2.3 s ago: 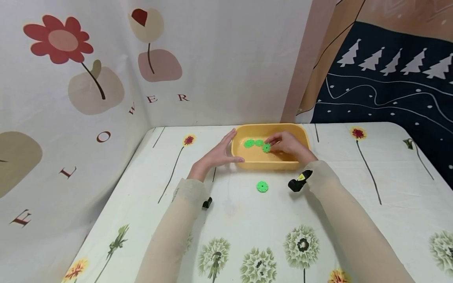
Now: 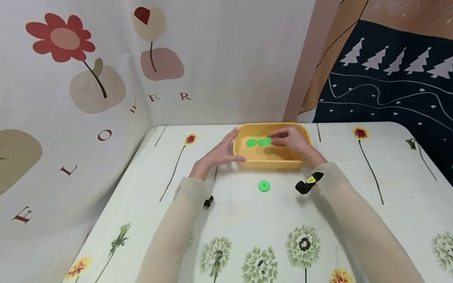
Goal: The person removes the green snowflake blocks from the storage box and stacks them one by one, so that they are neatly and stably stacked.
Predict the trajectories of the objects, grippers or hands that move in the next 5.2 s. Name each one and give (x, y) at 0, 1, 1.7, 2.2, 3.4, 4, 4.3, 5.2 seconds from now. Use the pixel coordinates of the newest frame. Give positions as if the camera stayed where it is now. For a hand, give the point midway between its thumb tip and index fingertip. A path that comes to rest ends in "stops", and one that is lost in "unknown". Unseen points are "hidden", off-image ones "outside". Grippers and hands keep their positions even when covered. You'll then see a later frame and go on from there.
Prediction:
green snowflake block: (268, 141) (268, 144) (267, 147) (266, 150) (264, 161) (263, 169) (264, 174) (264, 182)
right hand: (265, 138) (265, 142) (265, 145) (264, 147) (262, 159) (261, 166) (261, 171) (261, 180)

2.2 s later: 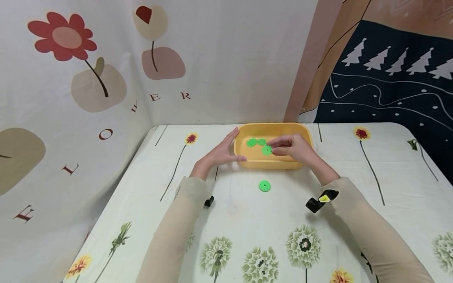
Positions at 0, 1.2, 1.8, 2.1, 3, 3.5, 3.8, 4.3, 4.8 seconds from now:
green snowflake block: (267, 150) (265, 161) (264, 169) (265, 174) (265, 182) stops
right hand: (265, 147) (263, 159) (262, 167) (262, 171) (262, 180) stops

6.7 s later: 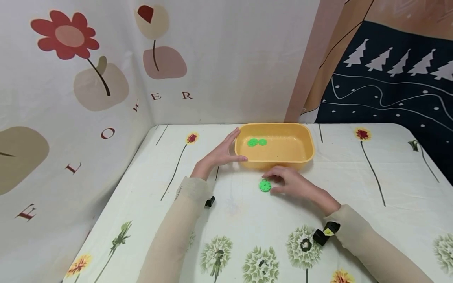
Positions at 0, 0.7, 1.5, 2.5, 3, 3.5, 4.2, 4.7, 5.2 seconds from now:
right hand: (261, 185) (257, 188) (256, 188) (256, 188) (257, 186) (260, 180) (261, 173) (261, 170) (260, 166)

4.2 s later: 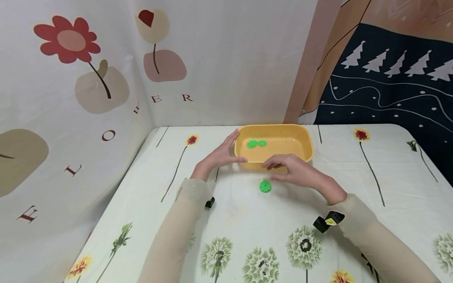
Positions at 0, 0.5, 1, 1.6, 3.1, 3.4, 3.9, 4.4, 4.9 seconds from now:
right hand: (260, 174) (260, 171) (260, 167) (257, 163) (256, 145) (257, 138) (257, 139) (257, 143) (256, 146)

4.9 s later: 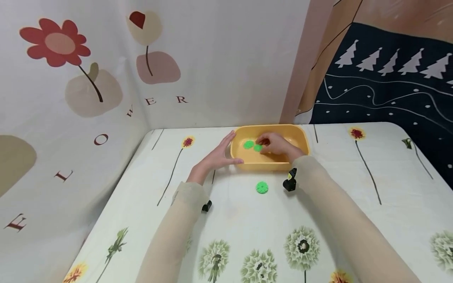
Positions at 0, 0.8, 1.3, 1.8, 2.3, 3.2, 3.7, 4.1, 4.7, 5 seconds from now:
green snowflake block: (258, 148) (258, 149) (257, 147) (256, 143) (255, 143) (257, 149) (257, 154) (257, 160) (257, 174) (259, 181)
right hand: (252, 147) (252, 149) (251, 147) (251, 144) (250, 145) (252, 151) (252, 156) (253, 162) (252, 177) (253, 182)

